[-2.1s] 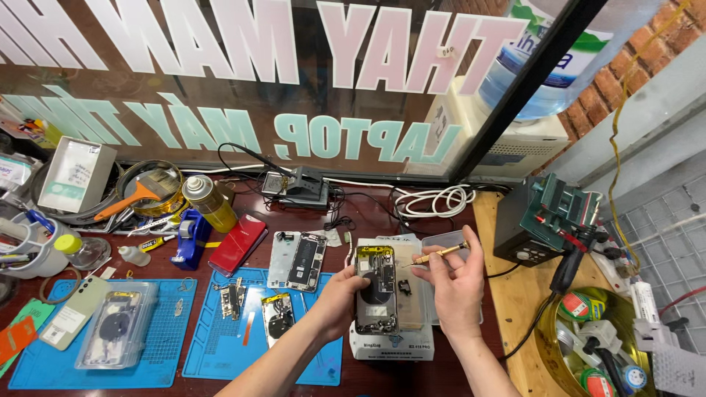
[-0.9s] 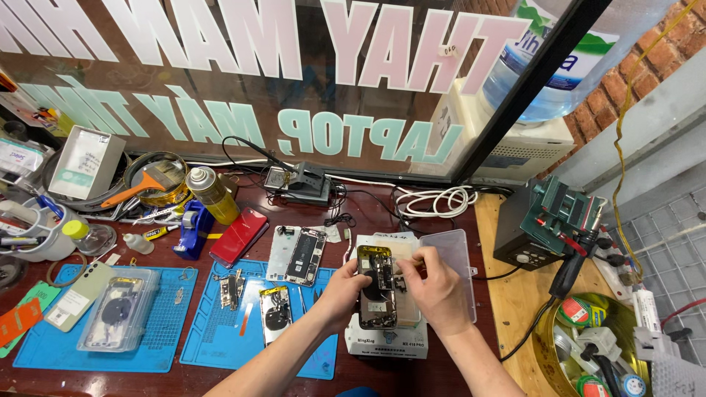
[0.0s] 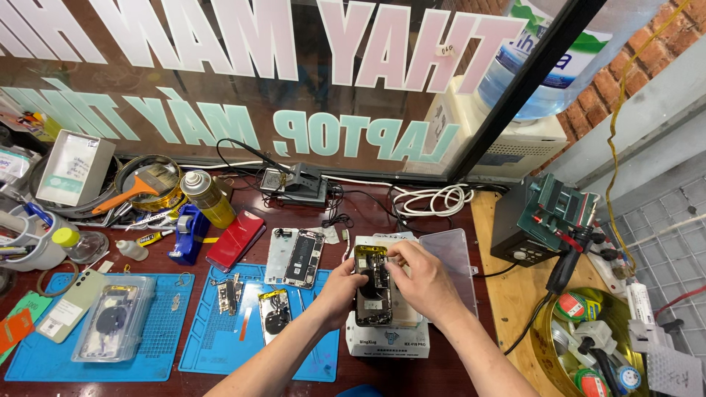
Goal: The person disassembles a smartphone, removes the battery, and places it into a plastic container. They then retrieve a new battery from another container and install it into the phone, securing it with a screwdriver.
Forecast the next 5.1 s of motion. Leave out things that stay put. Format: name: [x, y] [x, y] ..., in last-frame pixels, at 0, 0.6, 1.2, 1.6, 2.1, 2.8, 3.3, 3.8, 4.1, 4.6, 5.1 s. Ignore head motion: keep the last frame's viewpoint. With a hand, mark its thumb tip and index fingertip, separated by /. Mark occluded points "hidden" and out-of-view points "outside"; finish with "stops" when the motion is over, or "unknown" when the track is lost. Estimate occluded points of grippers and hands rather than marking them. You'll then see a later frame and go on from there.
opened smartphone housing with yellow tape: [373, 286] [371, 283] [372, 281] [372, 281] [373, 281] [384, 284] [387, 284] [385, 285] [372, 276] [390, 278] [386, 277]
small gold screwdriver: [414, 263] [410, 261] [414, 258] [414, 258] [415, 257] [422, 268] [425, 268] [428, 266] [427, 264] [425, 261] hidden
phone logic board: [381, 270] [379, 267] [380, 265] [380, 265] [381, 265] [394, 270] [397, 271] [396, 271] [382, 263] [398, 263] [396, 262]
left hand: [366, 279]/[376, 263] [365, 278]/[374, 261] [366, 275]/[374, 260] [366, 275]/[375, 259] [367, 275]/[375, 260] [380, 277]/[392, 264] [381, 277]/[392, 264] [380, 278]/[391, 264] [369, 268]/[377, 256] [386, 267]/[397, 260] [384, 265]/[394, 260]
right hand: [396, 261]/[391, 255] [399, 259]/[394, 251] [410, 255]/[408, 246] [410, 254]/[408, 244] [409, 253]/[408, 244] [415, 260]/[418, 249] [421, 260]/[418, 248] [428, 258]/[423, 248] [428, 255]/[428, 244] [418, 257]/[422, 244] [438, 242]/[437, 221]

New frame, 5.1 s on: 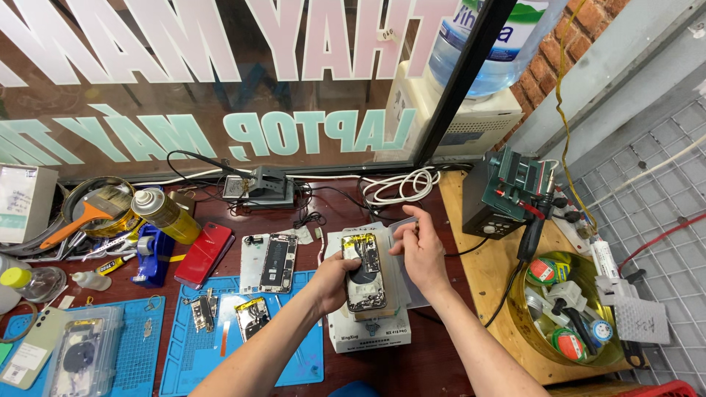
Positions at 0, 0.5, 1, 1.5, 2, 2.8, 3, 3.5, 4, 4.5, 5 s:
opened smartphone housing with yellow tape: [363, 271] [358, 270] [360, 272] [343, 264] [358, 266] [366, 270] [365, 270] [365, 276] stops
phone logic board: [371, 256] [367, 256] [359, 255] [379, 252] [398, 239] [392, 248] [389, 249] [386, 243] [364, 262] [364, 265] [359, 260]
left hand: [359, 260]/[369, 254] [353, 258]/[360, 247] [357, 261]/[361, 251] [338, 255]/[342, 243] [348, 259]/[352, 250] [348, 262]/[348, 256] [347, 261]/[348, 256] [365, 253]/[368, 255] [360, 264]/[371, 261] [351, 260]/[361, 263] [347, 258]/[353, 249]
right hand: [407, 231]/[405, 211] [369, 273]/[372, 242] [363, 272]/[366, 259] [381, 264]/[380, 249] [405, 250]/[403, 240] [398, 255]/[396, 249] [396, 257]/[394, 251] [393, 254]/[396, 249] [377, 274]/[381, 261] [380, 265]/[375, 269] [367, 268]/[369, 255]

